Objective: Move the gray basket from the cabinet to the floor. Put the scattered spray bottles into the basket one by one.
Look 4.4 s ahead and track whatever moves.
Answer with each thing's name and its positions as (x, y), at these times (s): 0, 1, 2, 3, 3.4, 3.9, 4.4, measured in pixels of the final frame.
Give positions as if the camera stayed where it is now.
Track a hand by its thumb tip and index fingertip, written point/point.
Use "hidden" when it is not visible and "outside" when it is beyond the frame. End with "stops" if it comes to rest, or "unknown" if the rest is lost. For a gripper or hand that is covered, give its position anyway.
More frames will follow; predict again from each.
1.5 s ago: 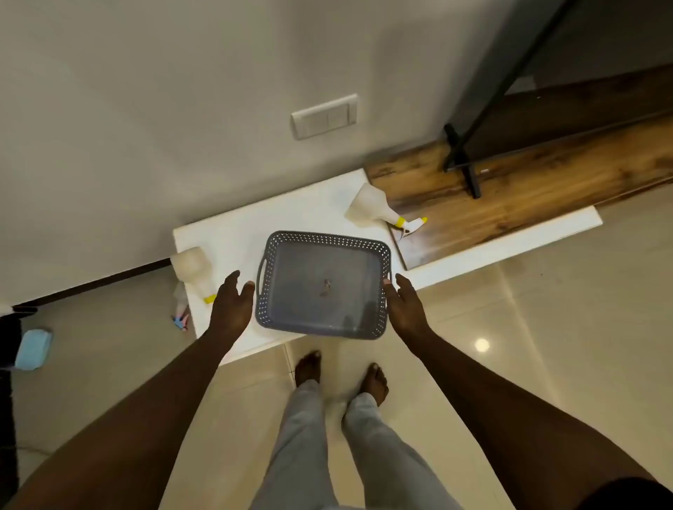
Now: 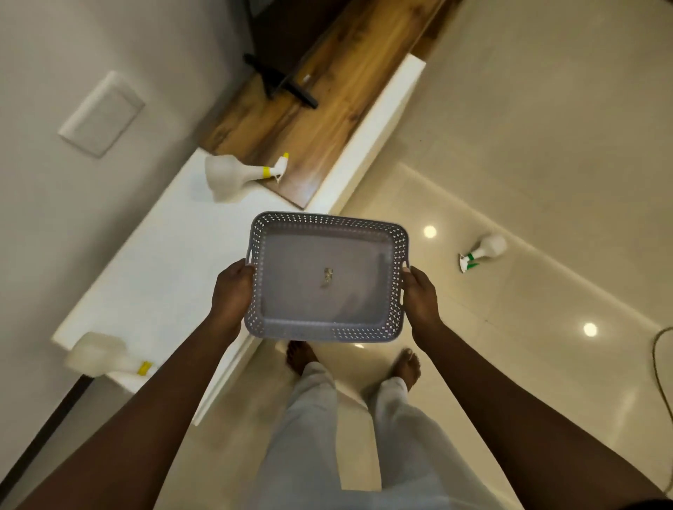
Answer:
gray plastic basket: (327, 277) (473, 328) (445, 317) stops
spray bottle with yellow nozzle and collar: (238, 175) (238, 175) (238, 175) (238, 175) (238, 175) (245, 173) (303, 190)
left hand: (251, 274)/(264, 276) (435, 300)/(437, 306) (418, 297)/(417, 301) (326, 266)/(319, 257) (216, 188)/(211, 177) (229, 158)/(226, 153) (287, 183)/(283, 172)
right hand: (405, 270)/(392, 272) (522, 352)/(515, 347) (480, 334)/(474, 332) (387, 281)/(385, 273) (296, 228)/(294, 224) (247, 180)/(243, 180) (309, 197)/(304, 192)

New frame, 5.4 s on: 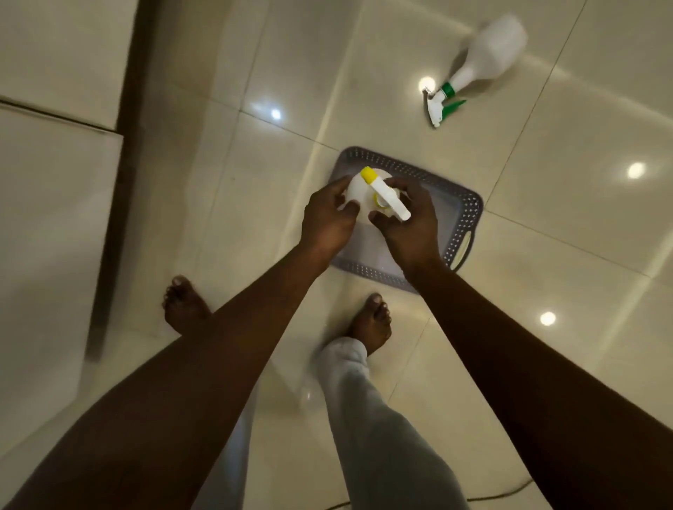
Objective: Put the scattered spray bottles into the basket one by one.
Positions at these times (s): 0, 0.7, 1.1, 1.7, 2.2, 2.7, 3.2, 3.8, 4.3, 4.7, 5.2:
yellowish spray bottle with white nozzle and yellow collar: outside outside outside outside outside outside outside outside hidden (154, 239) (345, 289)
left hand: (354, 207)/(354, 182) (354, 207)/(356, 187) (336, 204)/(340, 182) (12, 182)/(14, 145) outside outside outside unknown
right hand: (372, 222)/(384, 190) (373, 211)/(379, 186) (370, 224)/(395, 193) (120, 238)/(145, 198) outside outside outside outside unknown

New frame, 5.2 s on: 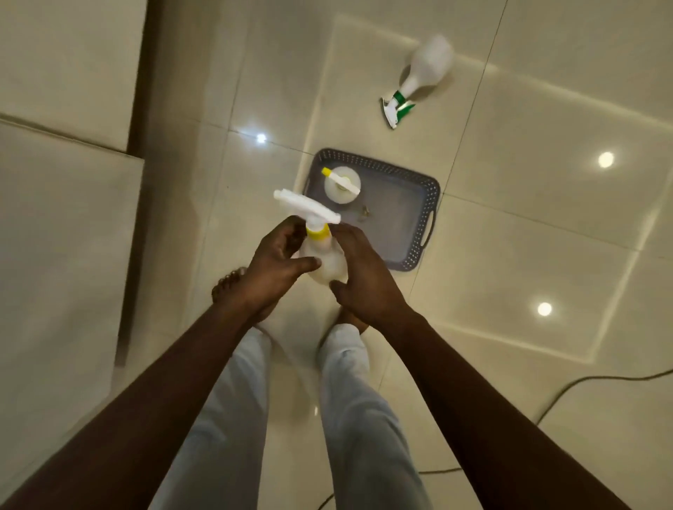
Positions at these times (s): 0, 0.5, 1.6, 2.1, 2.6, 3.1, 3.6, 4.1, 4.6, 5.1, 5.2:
yellowish spray bottle with white nozzle and yellow collar: (322, 250) (335, 227) (329, 223) stops
spray bottle with green trigger: (423, 72) (423, 72) (423, 72) (423, 72) (425, 66) (444, 51) (427, 122) (390, 202) (378, 196) stops
left hand: (319, 264)/(317, 222) (328, 241)/(331, 223) (291, 151)/(306, 126) (401, 52)/(400, 42) (428, 49)/(422, 39) (439, 44)/(434, 18) (428, 128)/(410, 98) (391, 198)/(384, 197) (378, 190)/(381, 194) (372, 195)/(378, 205) (378, 201)/(386, 209)
right hand: (333, 287)/(329, 227) (337, 246)/(336, 217) (415, 215)/(415, 188) (441, 74)/(465, 72) (434, 60)/(438, 73) (454, 46)/(466, 57) (437, 121)/(453, 115) (397, 195)/(400, 206) (384, 190)/(386, 197) (403, 180)/(399, 197) (412, 187)/(407, 203)

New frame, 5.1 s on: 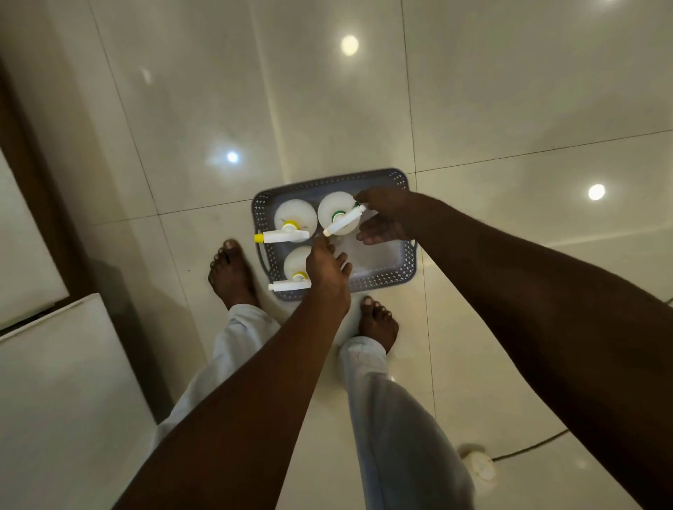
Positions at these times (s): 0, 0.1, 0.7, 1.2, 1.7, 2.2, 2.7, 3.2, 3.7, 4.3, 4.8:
spray bottle with pink head and blue trigger: (481, 471) (481, 471) (481, 471) (481, 471) (481, 471) (479, 478) (489, 475) (482, 460) (481, 426) (411, 336) (370, 273)
left hand: (325, 235)/(338, 237) (332, 243)/(345, 248) (420, 326)/(437, 343) (496, 509)/(489, 492) outside outside/(499, 476) (498, 490)/(499, 469) (499, 491)/(496, 457) (483, 454)/(479, 426) (395, 372)/(393, 353) (349, 303)/(347, 292)
right hand: (353, 200)/(359, 215) (364, 207)/(369, 223) (469, 352)/(452, 331) outside outside (483, 508)/(470, 496) (491, 501)/(486, 493) (494, 475)/(480, 463) (503, 452)/(497, 440) (433, 368)/(442, 348) (370, 301)/(396, 282)

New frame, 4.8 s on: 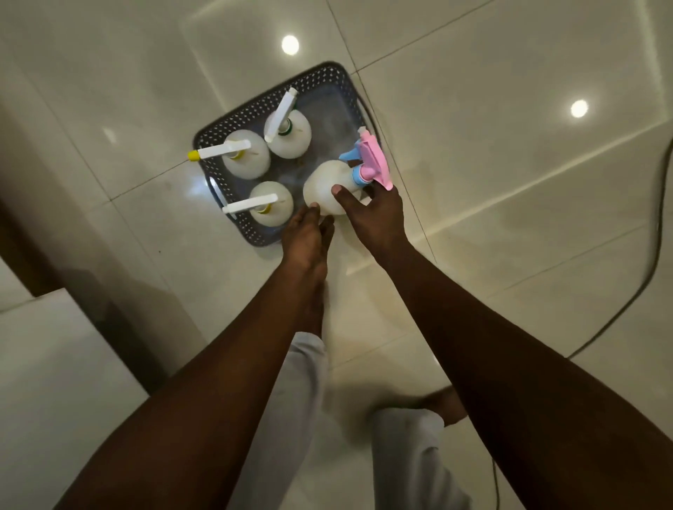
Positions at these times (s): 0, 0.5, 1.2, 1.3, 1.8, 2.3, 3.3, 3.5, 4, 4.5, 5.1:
spray bottle with pink head and blue trigger: (339, 183) (311, 169) (309, 182) stops
spray bottle with blue nozzle and yellow trigger: outside outside outside outside outside outside outside outside outside outside (558, 417)
left hand: (318, 208)/(316, 204) (300, 187)/(314, 187) (308, 203)/(319, 199) (313, 210)/(320, 208) (444, 282)/(455, 282) outside outside outside outside outside (598, 478)/(583, 428)
right hand: (336, 190)/(362, 168) (305, 180)/(314, 154) (312, 206)/(330, 177) (322, 210)/(338, 189) (465, 293)/(458, 283) outside outside outside outside outside (580, 472)/(614, 452)

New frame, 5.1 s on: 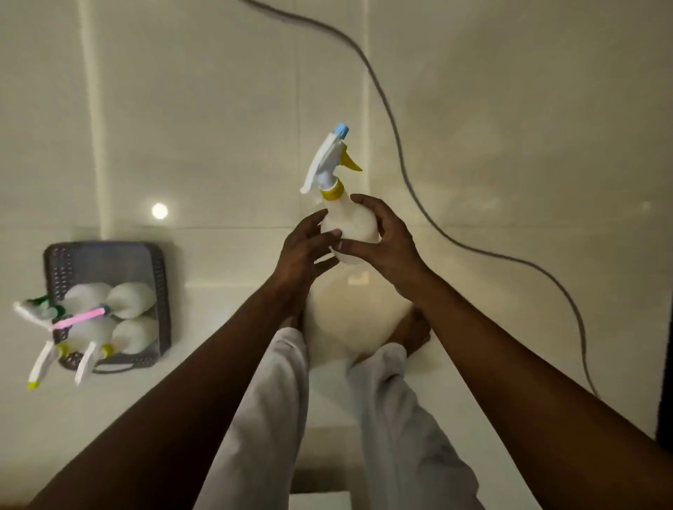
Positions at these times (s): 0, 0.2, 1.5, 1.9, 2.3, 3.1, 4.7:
spray bottle with blue nozzle and yellow trigger: (346, 218) (258, 233) (51, 269) (65, 269) (73, 268) (73, 268) hidden
left hand: (339, 237)/(330, 214) (262, 252)/(252, 228) (60, 270)/(69, 271) (89, 271)/(92, 267) (203, 238)/(182, 239) (58, 441)/(66, 433) outside
right hand: (335, 246)/(352, 202) (255, 261)/(266, 205) (50, 278)/(36, 270) (66, 275)/(50, 274) (69, 269)/(47, 267) (23, 408)/(13, 414) outside

